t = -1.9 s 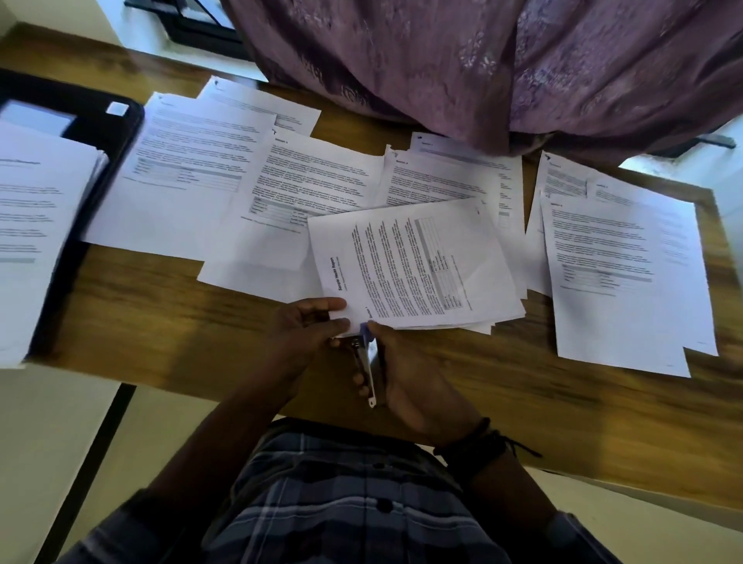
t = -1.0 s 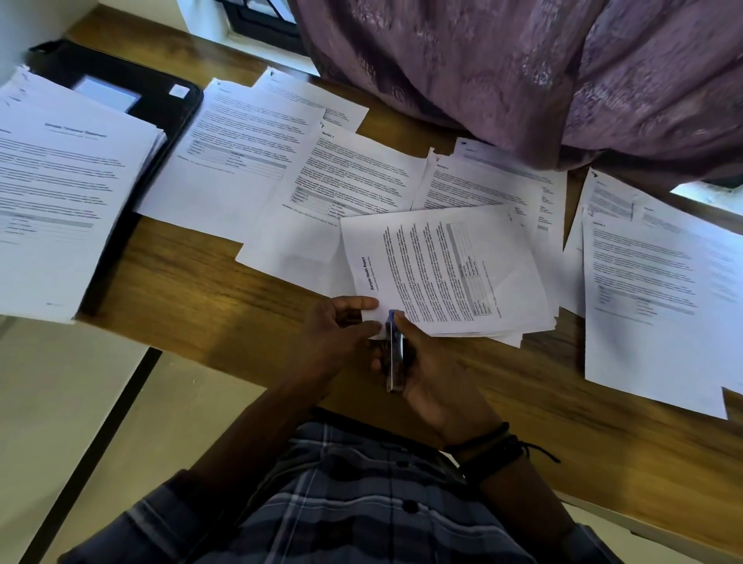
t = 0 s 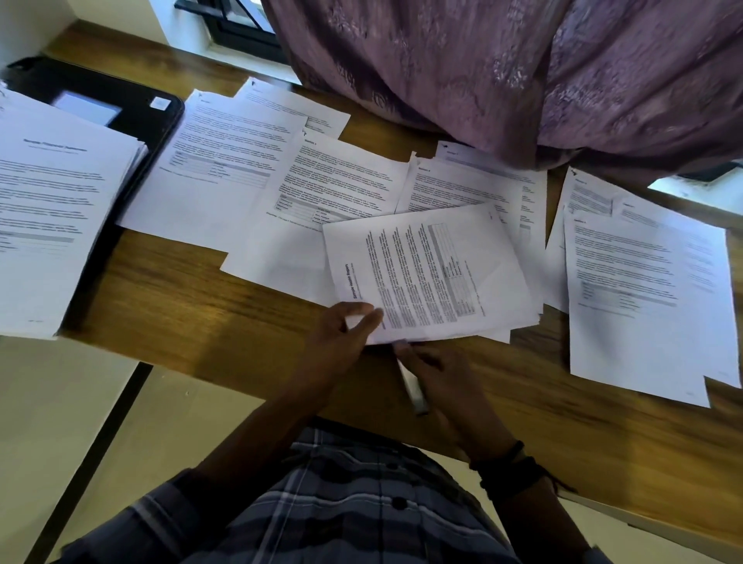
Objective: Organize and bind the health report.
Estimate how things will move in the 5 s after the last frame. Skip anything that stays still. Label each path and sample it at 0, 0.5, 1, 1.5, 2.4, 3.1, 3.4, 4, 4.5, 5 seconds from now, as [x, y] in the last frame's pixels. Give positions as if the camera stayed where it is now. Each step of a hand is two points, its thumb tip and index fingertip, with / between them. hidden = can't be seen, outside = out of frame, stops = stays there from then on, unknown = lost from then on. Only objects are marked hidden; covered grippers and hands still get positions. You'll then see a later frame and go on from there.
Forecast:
small metal stapler with blue tip: [412, 384] [477, 358] [499, 369] stops
Sample Health Report packet: [430, 274] [404, 248] [388, 221] [349, 198] [74, 247] [0, 226] outside stops
bunch of printed pages headed Section 2: [215, 170] [215, 170] [215, 170] [215, 170] [215, 170] [215, 170] [189, 167] [219, 195] [161, 126] [141, 109]
left hand: [378, 312]/[372, 308] [373, 255]/[323, 173] [325, 179]/[330, 138] [263, 255]/[267, 238] outside [43, 203]/[7, 170] [166, 218]/[150, 187] [226, 214]/[199, 212] [131, 169]/[138, 170] [85, 178]/[82, 159]
right hand: [395, 344]/[389, 353] [472, 335]/[504, 303] [424, 250]/[432, 201] [403, 235]/[390, 196] [120, 267]/[118, 243] [185, 229]/[201, 197] [224, 251]/[246, 230] [242, 269]/[255, 241] [238, 224]/[282, 182] [251, 159]/[254, 129]

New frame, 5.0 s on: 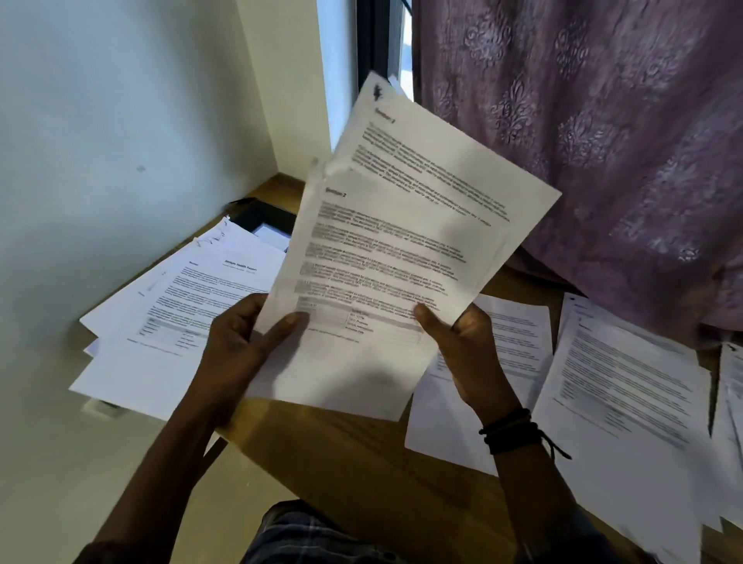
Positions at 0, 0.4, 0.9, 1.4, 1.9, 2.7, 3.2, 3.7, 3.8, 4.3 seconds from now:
bunch of printed pages headed Section 2: [369, 285] [374, 296] [363, 303] [329, 313] [326, 328] [391, 365] [456, 346] [465, 340] [453, 339] [422, 329]
printed white sheet: [499, 361] [499, 361] [499, 361] [499, 361] [449, 372] [487, 385] hidden hidden hidden hidden
printed white sheet: [621, 419] [621, 419] [621, 419] [621, 419] [621, 419] [621, 419] [621, 419] [621, 419] [606, 417] [498, 412]
left hand: [297, 318]/[297, 301] [319, 311]/[319, 294] [316, 311]/[316, 301] [287, 315]/[290, 303] [283, 329]/[288, 314] [347, 348]/[351, 330] [406, 342]/[410, 316] [408, 345]/[413, 328] [401, 345]/[408, 331] [379, 341]/[382, 321]
right hand: [418, 312]/[421, 286] [425, 321]/[426, 294] [431, 326]/[434, 310] [411, 379]/[414, 351] [436, 387]/[487, 357] [488, 351]/[467, 342] [500, 387]/[514, 355] [558, 426]/[587, 409] [550, 443]/[582, 422] [521, 427]/[573, 405]

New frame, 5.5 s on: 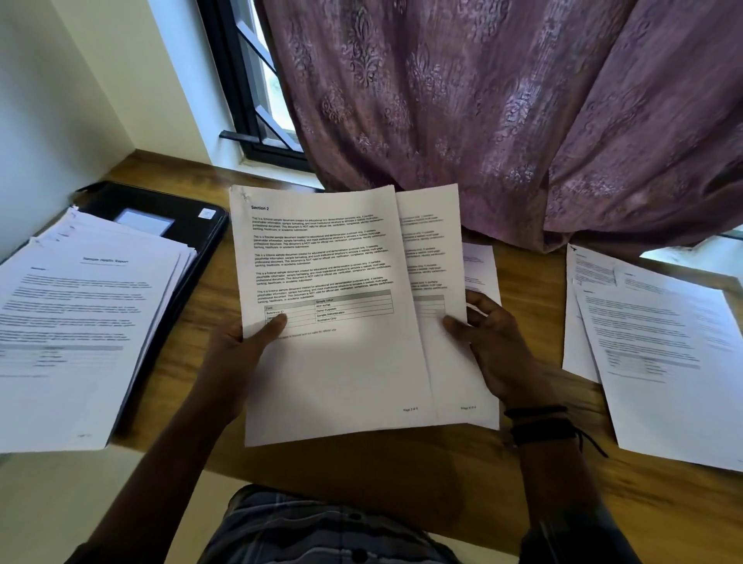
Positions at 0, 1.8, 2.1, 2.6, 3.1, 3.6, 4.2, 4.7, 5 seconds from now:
bunch of printed pages headed Section 2: [330, 308] [312, 306] [319, 313] [351, 322] [383, 330] [319, 326] [331, 273] [365, 311] [391, 243]
printed white sheet: [478, 279] [433, 337] [450, 323] hidden hidden hidden hidden hidden hidden
printed white sheet: [478, 251] [478, 251] [478, 251] [478, 251] [478, 251] [430, 313] [437, 297] [461, 305] [533, 206]
left hand: [284, 319]/[291, 307] [275, 302]/[275, 289] [276, 304]/[279, 295] unknown
right hand: [444, 323]/[445, 295] [438, 355]/[473, 310] [446, 319]/[472, 270] unknown

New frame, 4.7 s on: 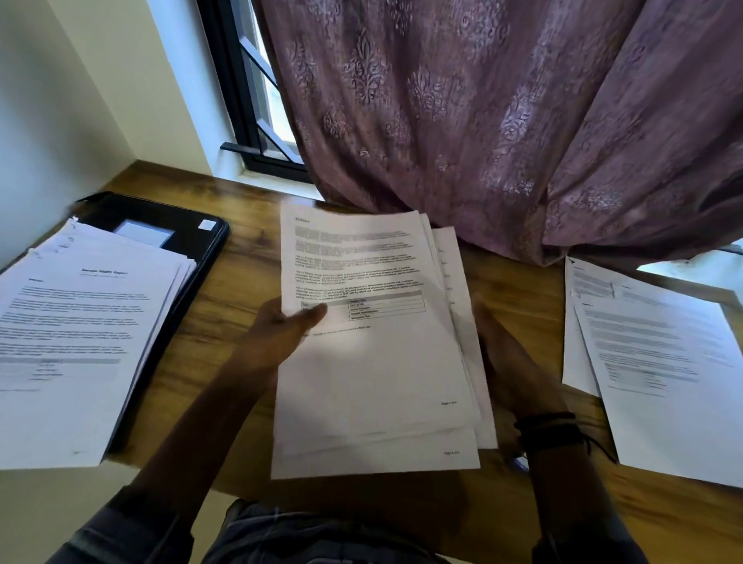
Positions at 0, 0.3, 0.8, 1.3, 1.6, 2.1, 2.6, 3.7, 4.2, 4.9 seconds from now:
bunch of printed pages headed Section 2: [366, 326] [393, 259] [452, 293] [485, 334] [502, 336] [542, 347] [564, 362] [548, 303] [520, 316] [523, 326]
printed white sheet: [464, 326] [542, 234] hidden hidden hidden hidden hidden hidden hidden hidden
printed white sheet: [657, 381] [657, 381] [657, 381] [680, 390] [614, 381] [594, 377] [701, 318] hidden hidden hidden
printed white sheet: [711, 343] [711, 343] [711, 343] [711, 343] [711, 343] [711, 343] [711, 343] [711, 343] [700, 385] [602, 379]
left hand: [324, 308]/[330, 296] [350, 277]/[346, 250] [410, 308]/[406, 281] [457, 332]/[454, 314] [477, 337]/[469, 315] [535, 338]/[524, 307] [531, 337]/[528, 321] [507, 318]/[501, 286] [495, 328]/[494, 305] [500, 334]/[494, 306]
right hand: [465, 300]/[442, 313] [463, 311]/[474, 294] [490, 343]/[504, 313] [606, 399]/[630, 393] [567, 402]/[588, 378] [607, 396]/[656, 390] [667, 379]/[648, 347] [594, 348]/[601, 314] [609, 364]/[620, 348] [618, 398]/[669, 392]

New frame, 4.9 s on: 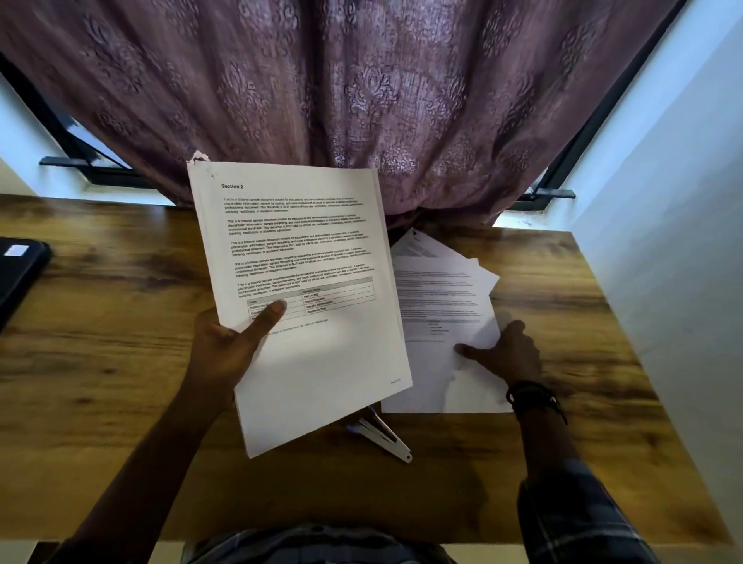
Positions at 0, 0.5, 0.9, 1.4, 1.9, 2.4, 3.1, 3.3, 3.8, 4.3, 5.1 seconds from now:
bunch of printed pages headed Section 2: [305, 299] [305, 303] [336, 332] [327, 266] [310, 287] [314, 291] [317, 350] [290, 327] [205, 289] [167, 278] [185, 284]
printed white sheet: [443, 335] [451, 295] [435, 294] hidden hidden hidden hidden hidden hidden hidden hidden
printed white sheet: [424, 247] [424, 247] [424, 247] [424, 247] [430, 301] [441, 289] [386, 332] [338, 283] hidden hidden hidden
left hand: [279, 310]/[271, 284] [269, 311]/[266, 287] [290, 324]/[292, 304] [286, 295]/[274, 264] [274, 304]/[269, 282] [277, 306]/[276, 284] [276, 345]/[280, 338] [247, 341]/[247, 319] [152, 307]/[147, 276] [113, 283]/[113, 271] [80, 300]/[84, 276]
right hand: [457, 349]/[506, 334] [467, 315]/[466, 290] [419, 326]/[409, 306] [395, 308]/[399, 282] [423, 337]/[463, 322] [436, 334]/[470, 302] [405, 324]/[393, 302] [369, 319]/[362, 309] [262, 303]/[279, 278] [250, 322]/[281, 329] [288, 303]/[288, 277]

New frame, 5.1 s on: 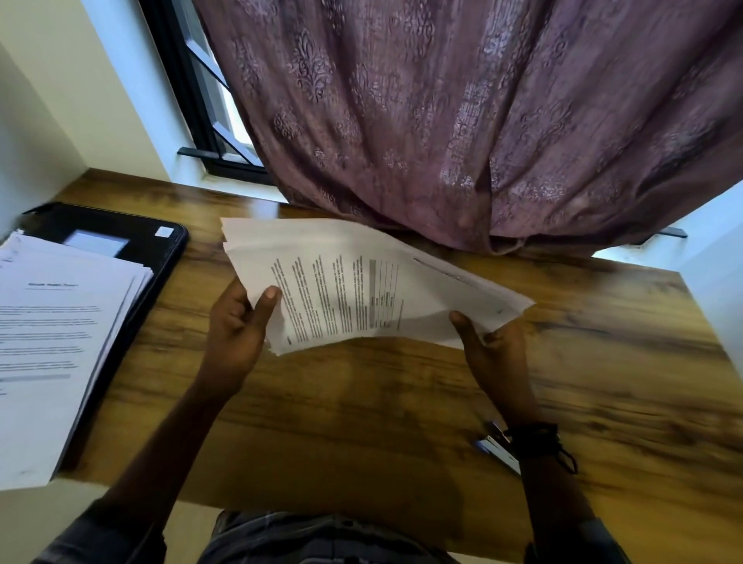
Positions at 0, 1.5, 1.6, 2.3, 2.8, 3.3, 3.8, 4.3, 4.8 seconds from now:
small metal stapler with blue tip: [499, 449] [499, 449] [523, 466] [350, 446] [346, 440] [344, 440] [352, 444] [420, 360] [259, 311]
bunch of printed pages headed Section 2: [366, 288] [378, 345] [380, 346] [385, 350] [380, 354] [381, 354] [374, 351] [330, 372] [268, 383]
left hand: [275, 292]/[278, 270] [307, 392]/[288, 361] [307, 391]/[299, 372] [326, 400]/[322, 384] [325, 403]/[319, 383] [330, 400]/[323, 389] [337, 393]/[334, 397] [235, 391]/[201, 388] [140, 349]/[99, 337]
right hand: [452, 317]/[464, 293] [458, 386]/[480, 383] [463, 434]/[496, 417] [342, 400]/[322, 427] [337, 399]/[323, 405] [342, 401]/[328, 391] [339, 407]/[322, 413] [407, 360]/[413, 375] [253, 321]/[261, 321]

